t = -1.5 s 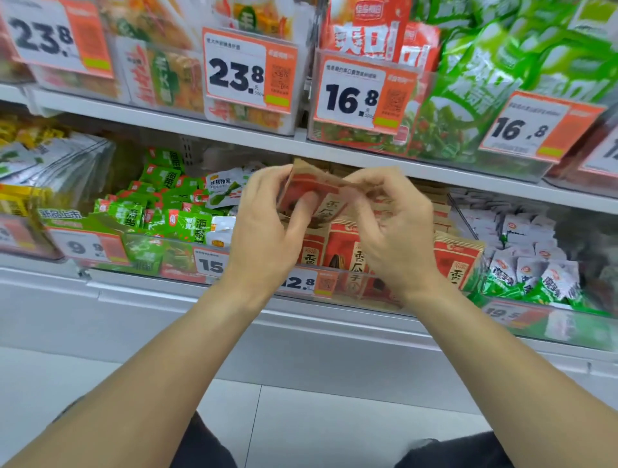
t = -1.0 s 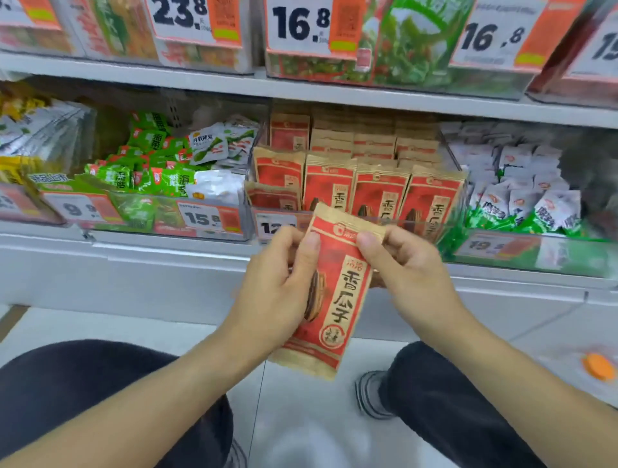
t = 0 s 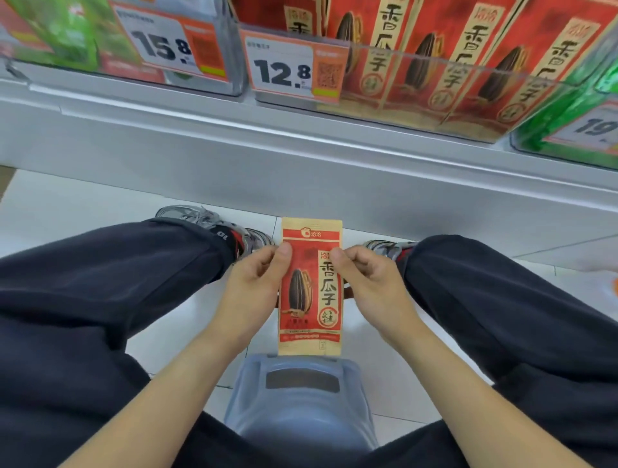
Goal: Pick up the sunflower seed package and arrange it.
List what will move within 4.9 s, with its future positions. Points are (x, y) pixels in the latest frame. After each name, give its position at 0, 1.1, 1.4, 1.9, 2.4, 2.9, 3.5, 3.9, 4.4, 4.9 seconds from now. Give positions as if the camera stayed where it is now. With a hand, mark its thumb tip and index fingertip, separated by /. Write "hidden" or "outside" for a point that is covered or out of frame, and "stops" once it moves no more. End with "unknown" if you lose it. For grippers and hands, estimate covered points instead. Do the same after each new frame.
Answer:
red and tan sunflower seed packet: (311, 287) (324, 258) (329, 274) (330, 285) (337, 288) (338, 287) (343, 273) (334, 250) (332, 248) (325, 272)
left hand: (286, 246)/(301, 263) (296, 237)/(315, 244) (307, 249)/(318, 258) (332, 254)/(322, 272) (324, 258)/(333, 271) (326, 260)/(328, 276) (344, 286)/(334, 305) (331, 258)/(327, 276) (333, 254)/(323, 257) (308, 238)/(307, 262)
right hand: (335, 252)/(330, 271) (335, 312)/(333, 246) (348, 259)/(352, 241) (337, 256)/(339, 270) (333, 260)/(340, 278) (340, 254)/(340, 281) (344, 241)/(346, 275) (337, 275)/(338, 246) (332, 284)/(338, 240) (342, 251)/(345, 246)

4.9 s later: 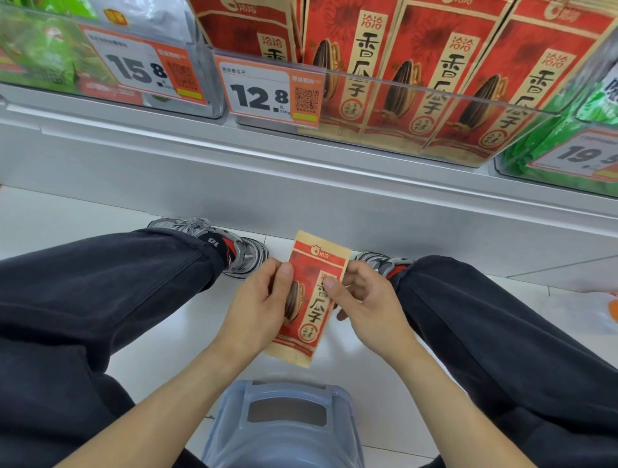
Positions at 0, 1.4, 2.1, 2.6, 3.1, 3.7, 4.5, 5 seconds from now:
red and tan sunflower seed packet: (308, 299) (289, 300) (308, 283) (302, 290) (294, 295) (299, 316) (321, 303) (322, 291)
left hand: (289, 263)/(289, 288) (280, 249)/(312, 258) (320, 326)/(314, 246) (310, 345)/(322, 268) (278, 256)/(297, 269) (310, 274)/(313, 275) (324, 296)/(303, 251) (320, 318)/(315, 262)
right hand: (325, 277)/(329, 271) (291, 332)/(293, 270) (312, 333)/(310, 264) (311, 334)/(307, 271) (318, 289)/(319, 264) (307, 305)/(310, 294) (337, 279)/(336, 275) (321, 293)/(334, 253)

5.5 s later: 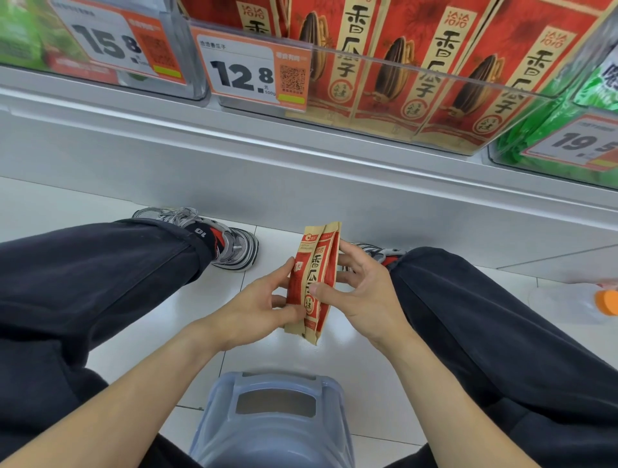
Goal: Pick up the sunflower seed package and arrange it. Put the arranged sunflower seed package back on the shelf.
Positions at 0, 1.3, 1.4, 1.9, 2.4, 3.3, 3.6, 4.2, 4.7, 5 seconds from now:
red and tan sunflower seed packet: (314, 283) outside outside outside outside outside outside outside outside hidden
red and tan sunflower seed packet: hidden hidden hidden hidden hidden outside outside hidden (296, 258) (292, 317)
left hand: (312, 303)/(308, 253) outside outside outside outside outside outside unknown
right hand: (307, 285)/(322, 241) outside outside outside outside outside outside unknown

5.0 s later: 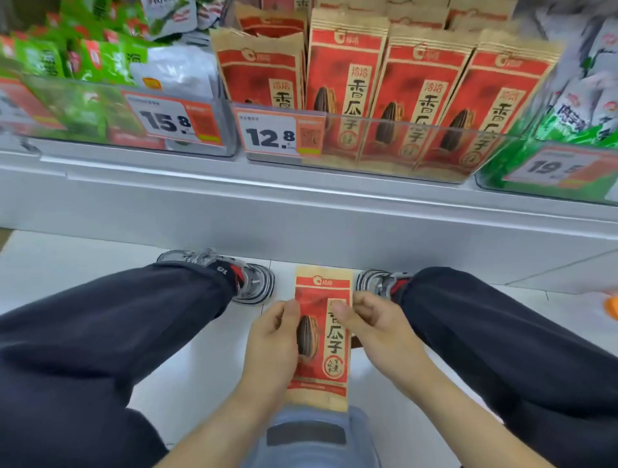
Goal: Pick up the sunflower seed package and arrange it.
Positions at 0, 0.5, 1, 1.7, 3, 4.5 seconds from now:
red and tan sunflower seed packet: (322, 338) (341, 314) (337, 289) (342, 304) (348, 298) (343, 288)
left hand: (296, 297)/(308, 320) (317, 288)/(330, 306) (331, 301)/(325, 289) (336, 289)/(347, 289) (343, 299)/(336, 290) (311, 296)/(325, 290)
right hand: (335, 302)/(330, 306) (345, 299)/(342, 287) (352, 333)/(350, 271) (352, 282)/(350, 258) (348, 281)/(350, 304) (363, 273)/(364, 269)

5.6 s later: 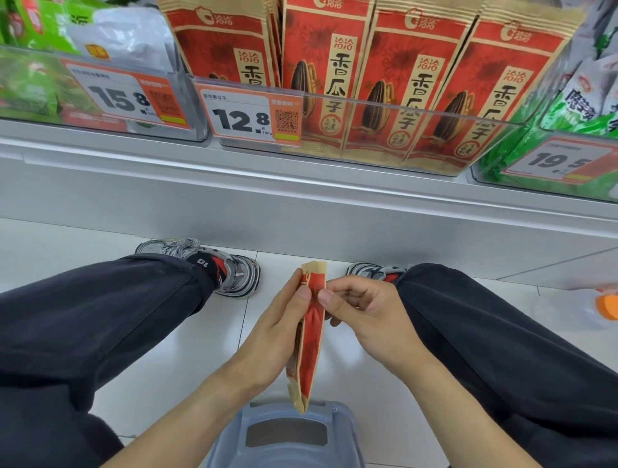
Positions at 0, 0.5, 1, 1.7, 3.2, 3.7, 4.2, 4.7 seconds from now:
red and tan sunflower seed packet: (308, 336) (289, 309) (315, 276) (318, 276) (308, 332) (327, 307) (325, 299) (326, 300)
left hand: (311, 285)/(319, 264) (281, 266)/(295, 256) (318, 291)/(316, 257) (317, 326)/(327, 272) (298, 286)/(311, 296) (328, 311)/(309, 259) (331, 342)/(307, 263) (334, 337)/(311, 262)
right hand: (324, 293)/(315, 294) (295, 339)/(290, 287) (323, 301)/(317, 267) (328, 302)/(322, 266) (307, 311)/(306, 299) (336, 284)/(334, 274) (324, 297)/(331, 265) (326, 299)/(330, 263)

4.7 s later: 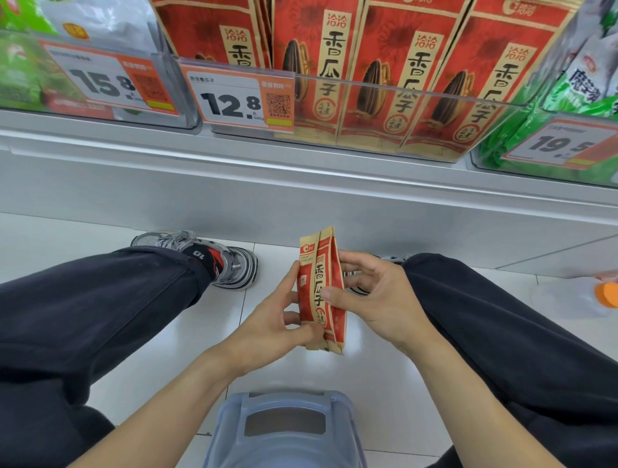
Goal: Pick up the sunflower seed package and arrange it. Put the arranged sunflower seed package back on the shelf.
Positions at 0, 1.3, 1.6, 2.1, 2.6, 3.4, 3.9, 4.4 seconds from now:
red and tan sunflower seed packet: (323, 290) outside outside outside outside outside outside outside
left hand: (330, 328)/(307, 252) (113, 15)/outside outside outside outside outside outside outside
right hand: (322, 289)/(327, 253) (377, 97)/(422, 57) outside outside outside outside outside outside

